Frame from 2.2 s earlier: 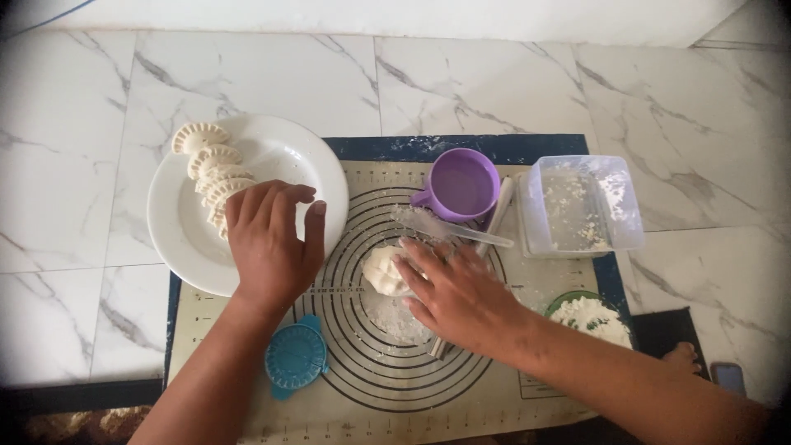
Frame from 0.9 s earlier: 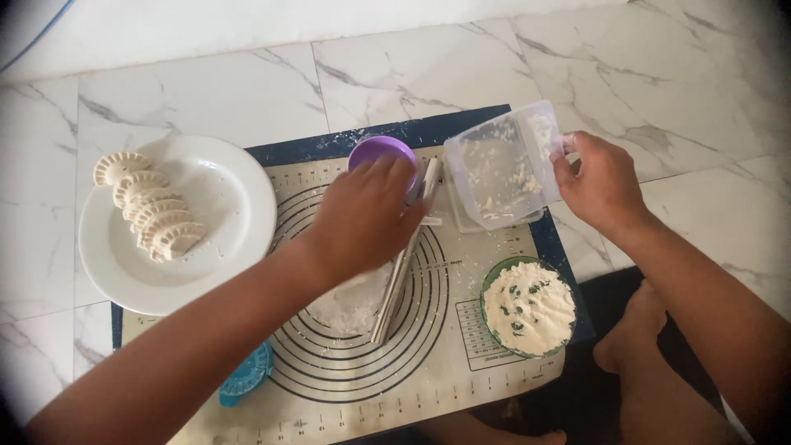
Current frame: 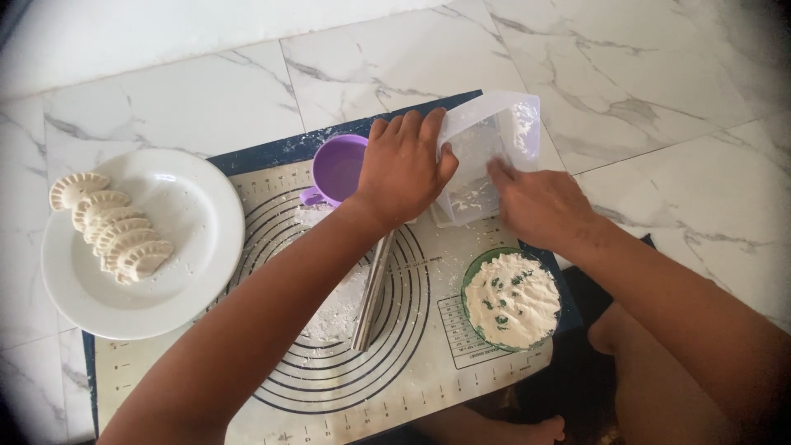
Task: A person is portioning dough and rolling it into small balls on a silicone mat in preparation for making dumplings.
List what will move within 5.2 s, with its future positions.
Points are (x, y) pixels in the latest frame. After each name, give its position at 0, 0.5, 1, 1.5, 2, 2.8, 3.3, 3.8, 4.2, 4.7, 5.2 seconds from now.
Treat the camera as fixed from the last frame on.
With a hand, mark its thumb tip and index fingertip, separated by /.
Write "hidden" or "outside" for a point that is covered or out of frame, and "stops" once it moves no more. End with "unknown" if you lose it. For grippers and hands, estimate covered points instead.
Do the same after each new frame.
left hand: (446, 144)/(439, 112) (448, 149)/(440, 114) (457, 152)/(449, 115) (454, 153)/(444, 117) (453, 151)/(442, 116) (460, 152)/(448, 115) (457, 153)/(444, 118) (457, 155)/(444, 119) (460, 153)/(444, 118) (459, 152)/(442, 118) (449, 138)/(441, 109)
right hand: (512, 193)/(498, 170) (507, 191)/(510, 165) (510, 187)/(517, 162) (530, 181)/(523, 152) (516, 190)/(516, 162) (505, 193)/(512, 158) (498, 200)/(490, 168) (519, 185)/(518, 157) (505, 190)/(510, 157) (482, 219)/(480, 181) (464, 207)/(455, 189)

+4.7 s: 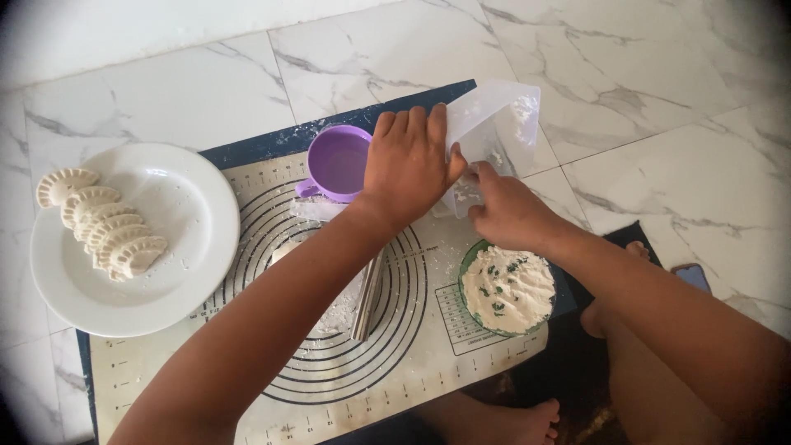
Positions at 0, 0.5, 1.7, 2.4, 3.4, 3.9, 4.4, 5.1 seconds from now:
clear plastic container: (489, 145) (487, 142) (481, 143) (468, 145) (477, 164) stops
large lump of dough: (284, 252) (284, 252) (284, 252) (284, 252) (295, 285) (302, 280) (312, 279) (317, 274)
left hand: (453, 144)/(435, 111) (442, 130)/(434, 101) (437, 123)/(428, 105) (419, 127)/(414, 124) (172, 252)/(158, 236) (189, 240)/(170, 226) (193, 240)/(183, 227) (211, 249)/(195, 229)
right hand: (477, 211)/(474, 173) (459, 199)/(449, 182) (443, 181)/(445, 186) (487, 161)/(480, 157) (307, 312)/(297, 275) (311, 290)/(300, 262) (288, 297)/(312, 258) (341, 229)/(351, 191)

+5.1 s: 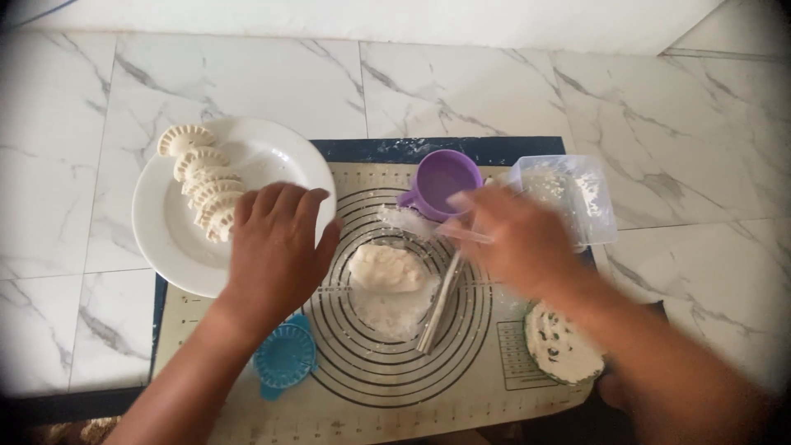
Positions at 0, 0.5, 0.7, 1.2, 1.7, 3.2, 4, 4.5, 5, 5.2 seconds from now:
white plate of dumplings: (234, 208) (234, 208) (234, 208) (234, 208) (234, 208) (234, 208) (234, 208) (249, 220) (251, 220) (253, 230)
left hand: (333, 216)/(324, 194) (384, 168)/(376, 156) (382, 157)/(376, 154) (374, 155)/(371, 150) (375, 154)/(375, 151) (365, 149)/(369, 150) (295, 105)/(289, 83) (159, 242)/(160, 239) (146, 251)/(154, 240) (164, 251)/(167, 244)
right hand: (456, 225)/(466, 194) (567, 148)/(566, 146) (553, 153)/(549, 150) (549, 154)/(553, 157) (546, 157)/(552, 159) (574, 145)/(568, 152) (600, 80)/(601, 76) (334, 189)/(347, 173) (357, 182)/(368, 157) (353, 192)/(359, 169)

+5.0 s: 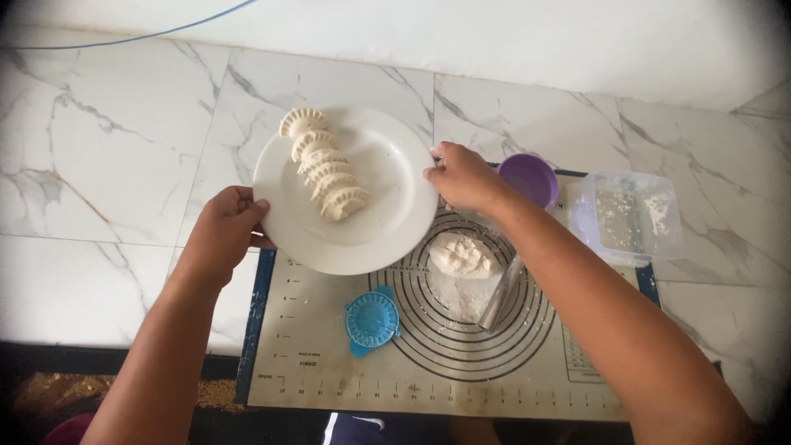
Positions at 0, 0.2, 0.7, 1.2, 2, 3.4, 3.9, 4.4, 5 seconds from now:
large lump of dough: (461, 256) (461, 256) (449, 251) (439, 248) (450, 218) (438, 228) (479, 224) (494, 234) (482, 240)
left hand: (263, 203)/(263, 199) (269, 209)/(266, 207) (288, 190)/(268, 175) (413, 175)/(417, 159) (381, 171)/(390, 159) (380, 165)/(389, 156) (374, 166)/(383, 157) (401, 187)/(412, 182) (399, 201)/(407, 197)
right hand: (430, 172)/(436, 157) (422, 183)/(425, 168) (427, 253)/(443, 221) (418, 244)/(436, 238) (438, 225)/(448, 189) (423, 240)/(440, 204) (509, 193)/(484, 187) (523, 188)/(488, 205) (488, 216)/(473, 196)

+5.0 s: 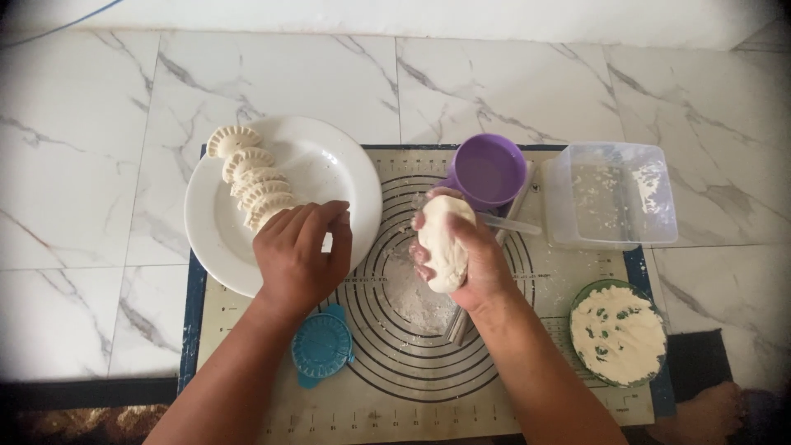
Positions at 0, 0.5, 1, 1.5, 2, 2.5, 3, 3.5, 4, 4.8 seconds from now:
large lump of dough: (446, 242) (436, 226) (407, 230) (457, 242) (458, 246) (438, 280) (411, 296) (422, 246) (420, 298) (418, 289)
right hand: (447, 218)/(432, 191) (415, 243)/(432, 197) (395, 242)/(407, 214) (480, 206)/(448, 193) (438, 234)/(445, 216) (413, 265)/(426, 282) (387, 279)/(402, 292) (420, 246)/(418, 235) (404, 315)/(404, 271) (403, 281)/(407, 268)

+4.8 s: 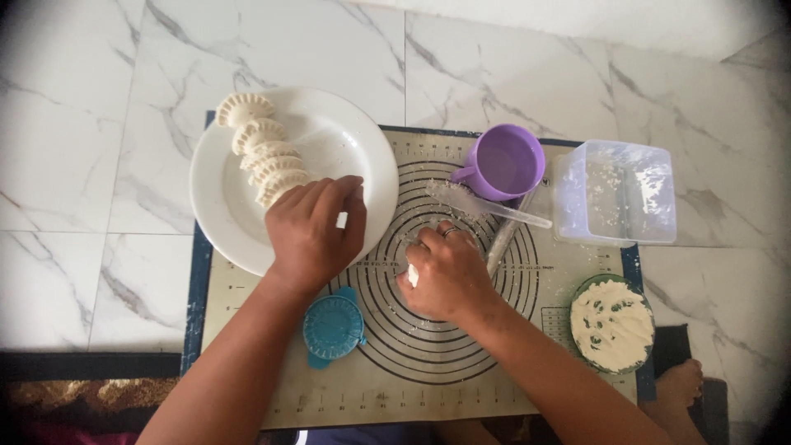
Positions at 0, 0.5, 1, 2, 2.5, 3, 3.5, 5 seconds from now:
large lump of dough: (423, 273) (423, 246) (419, 250) (426, 271) (429, 273) (428, 229) (415, 240) (424, 261)
right hand: (408, 265)/(413, 252) (408, 257)/(410, 219) (403, 237)/(408, 229) (396, 291)/(416, 253) (414, 261)/(422, 263) (409, 224)/(424, 211) (397, 235)/(407, 222) (408, 248)/(413, 241)

